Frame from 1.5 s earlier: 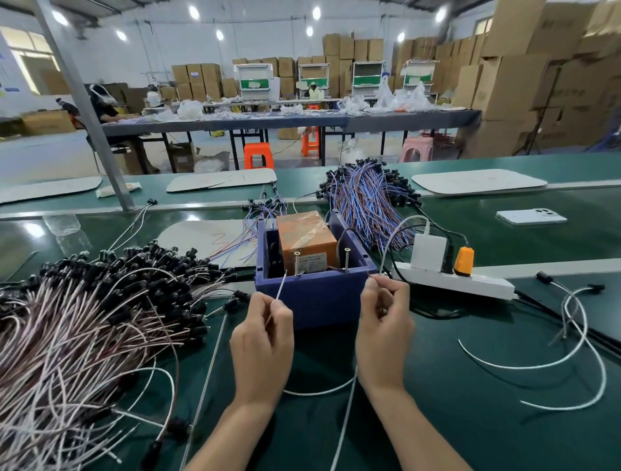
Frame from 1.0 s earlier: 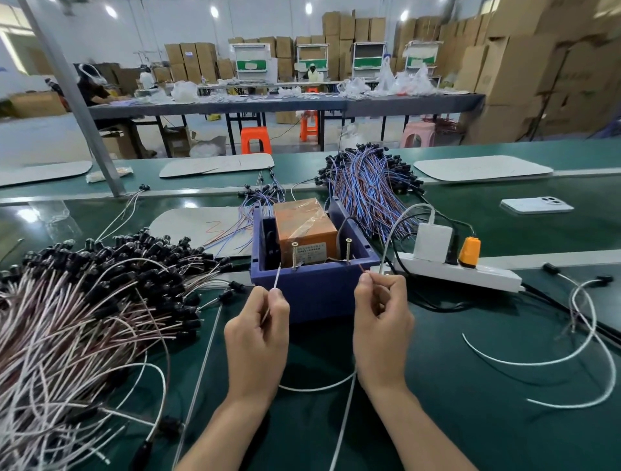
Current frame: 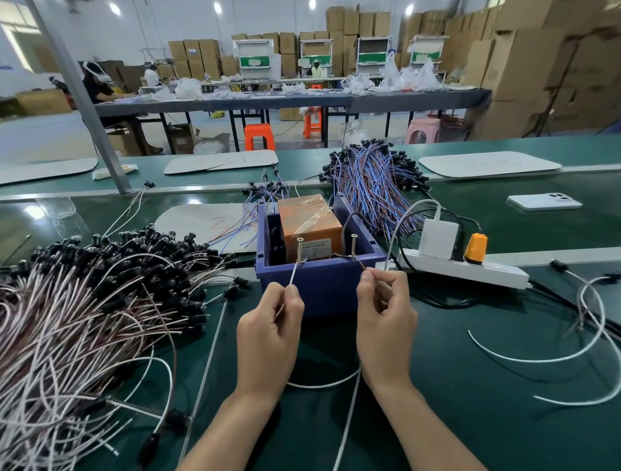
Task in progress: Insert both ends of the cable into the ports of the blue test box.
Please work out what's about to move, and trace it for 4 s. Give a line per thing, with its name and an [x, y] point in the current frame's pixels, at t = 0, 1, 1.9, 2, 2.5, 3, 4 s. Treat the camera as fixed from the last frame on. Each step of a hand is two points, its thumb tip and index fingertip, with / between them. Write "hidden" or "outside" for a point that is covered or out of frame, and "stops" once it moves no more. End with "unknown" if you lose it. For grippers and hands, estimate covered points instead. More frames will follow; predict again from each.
white and brown cable with black socket: [324, 386] [324, 385] [332, 415] [338, 423] [592, 373] outside [601, 398]
left hand: [293, 286]/[282, 319] [294, 285]/[284, 317] [261, 301]/[276, 321] [248, 304]/[271, 313] [567, 376]/[529, 315] outside outside/[606, 308]
right hand: [368, 274]/[364, 277] [361, 273]/[362, 276] [392, 299]/[363, 305] [406, 301]/[375, 309] outside outside outside

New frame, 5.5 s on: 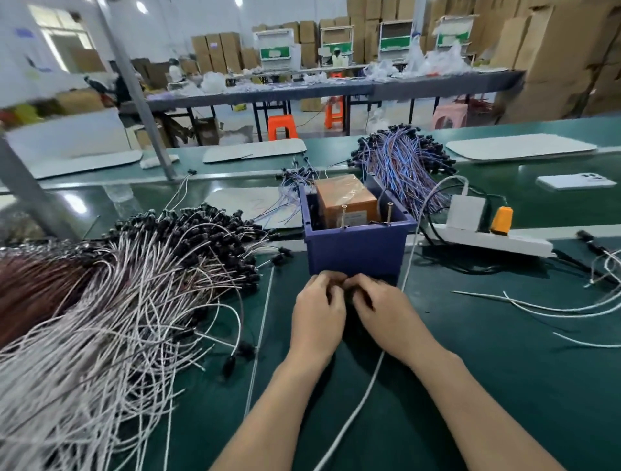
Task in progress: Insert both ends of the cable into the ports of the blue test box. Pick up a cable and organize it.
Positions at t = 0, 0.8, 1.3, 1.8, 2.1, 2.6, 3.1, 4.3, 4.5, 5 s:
white and brown cable with black socket: hidden [155, 332] [174, 268] [367, 297] [371, 302] [334, 308] [312, 287] [384, 319] [379, 332] [368, 303]
left hand: [332, 287]/[348, 280] [168, 336]/[167, 332] [215, 206]/[216, 192] [333, 292]/[335, 292] [297, 261]/[310, 249] [424, 347]/[413, 308] [359, 305]/[382, 299] [387, 313]/[379, 320] [377, 331]/[361, 330] [350, 295]/[353, 294]
right hand: [356, 293]/[342, 287] [243, 326]/[245, 302] [252, 250]/[243, 231] [458, 231]/[456, 234] [445, 252]/[438, 262] [456, 268]/[456, 257] [446, 261]/[428, 262] [429, 268]/[411, 278] [386, 288]/[374, 298] [359, 306]/[355, 293]

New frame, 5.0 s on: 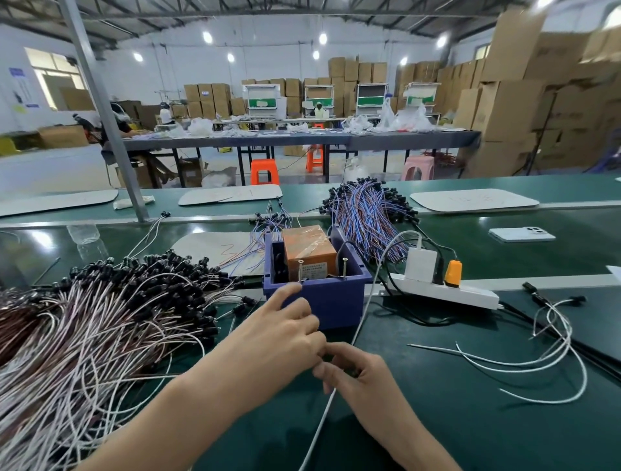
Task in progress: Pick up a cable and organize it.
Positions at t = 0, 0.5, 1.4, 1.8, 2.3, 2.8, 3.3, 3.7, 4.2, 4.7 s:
white and brown cable with black socket: [320, 361] [279, 318] [264, 318] [262, 325] [248, 333] [239, 339] [235, 341] [240, 346] [246, 330] [249, 325]
left hand: [304, 352]/[306, 351] [252, 320]/[277, 320] [309, 329]/[302, 325] [297, 323]/[303, 334] [255, 309]/[265, 317] [301, 337]/[308, 322] [302, 334]/[308, 327] [296, 332]/[301, 329] [290, 330]/[290, 337] [286, 323]/[292, 329]
right hand: [310, 364]/[307, 351] [331, 348]/[319, 347] [316, 355]/[312, 363] [316, 354]/[313, 361] [321, 352]/[315, 362] [323, 352]/[316, 360] [319, 358]/[313, 368] [317, 359]/[313, 370] [319, 356]/[315, 367] [322, 354]/[316, 364]

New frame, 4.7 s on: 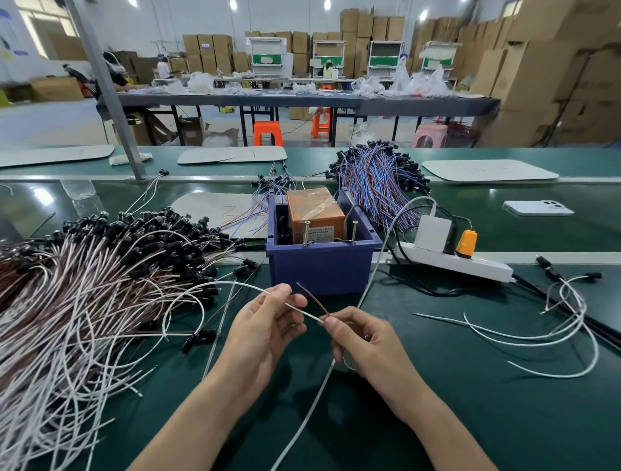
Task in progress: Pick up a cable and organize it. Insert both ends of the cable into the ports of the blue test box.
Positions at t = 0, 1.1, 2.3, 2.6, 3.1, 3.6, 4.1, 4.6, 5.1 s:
white and brown cable with black socket: [250, 286] [301, 375] [292, 363] stops
left hand: [290, 286]/[296, 292] [278, 294]/[283, 281] [277, 262]/[271, 264] [279, 260]/[272, 263] [279, 260]/[273, 262] [276, 257]/[272, 260] [279, 257]/[274, 260] stops
right hand: [326, 319]/[320, 328] [370, 291]/[352, 299] [368, 267]/[351, 275] [367, 268]/[349, 273] [362, 269]/[345, 275] stops

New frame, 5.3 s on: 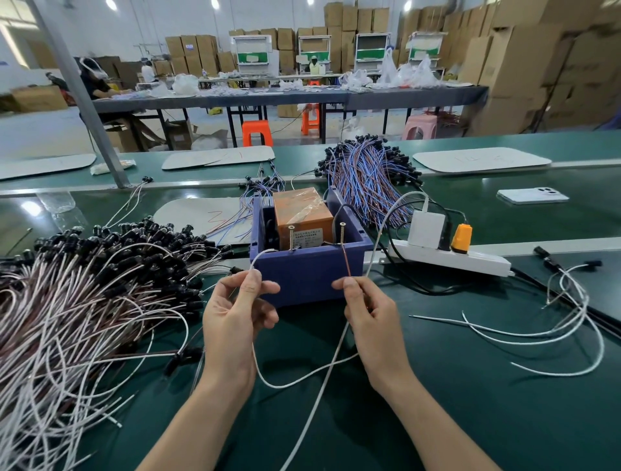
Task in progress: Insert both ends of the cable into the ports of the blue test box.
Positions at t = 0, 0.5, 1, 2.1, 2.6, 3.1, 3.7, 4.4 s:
white and brown cable with black socket: [281, 387] [281, 402] [301, 390] [404, 349] [535, 317] [528, 341] [506, 333] [506, 333]
blue test box with orange transformer: [308, 248] [308, 248] [308, 248] [308, 248] [308, 248] [308, 248] [308, 248] [295, 243]
left hand: [253, 271]/[252, 277] [239, 286]/[242, 294] [237, 291]/[240, 296] [494, 351]/[489, 335] [543, 324]/[525, 332] [566, 307]/[553, 310] [324, 272]/[323, 274] [261, 273]/[246, 256]
right hand: [348, 279]/[332, 283] [403, 275]/[344, 270] [460, 296]/[415, 282] [548, 263]/[536, 243] outside outside [446, 260]/[440, 236] [342, 275]/[343, 253]

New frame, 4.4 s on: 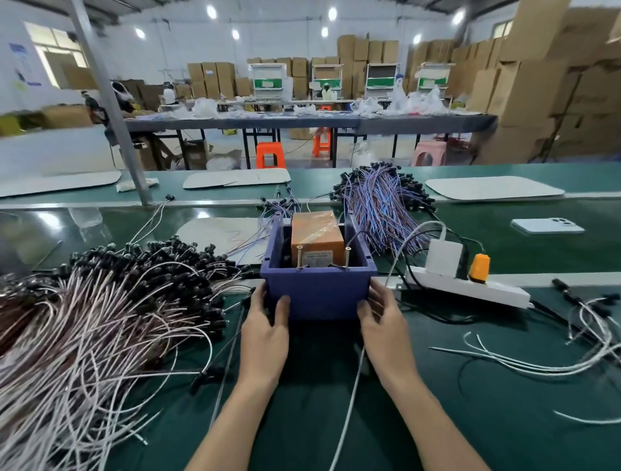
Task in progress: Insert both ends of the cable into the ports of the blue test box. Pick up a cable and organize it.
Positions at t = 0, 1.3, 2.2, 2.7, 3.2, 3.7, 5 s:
white and brown cable with black socket: hidden [167, 351] [166, 297] [377, 370] [354, 340] [326, 360] [314, 447]
left hand: [284, 296]/[268, 279] [216, 342]/[205, 337] [243, 225]/[231, 213] [380, 372]/[365, 328] [297, 306]/[312, 295] [262, 304]/[277, 298] [296, 323]/[326, 331]
right hand: [362, 301]/[363, 280] [348, 331]/[335, 308] [319, 325]/[335, 259] [403, 279]/[377, 262] [465, 273]/[465, 305] [412, 305]/[397, 324] [368, 317]/[360, 353]

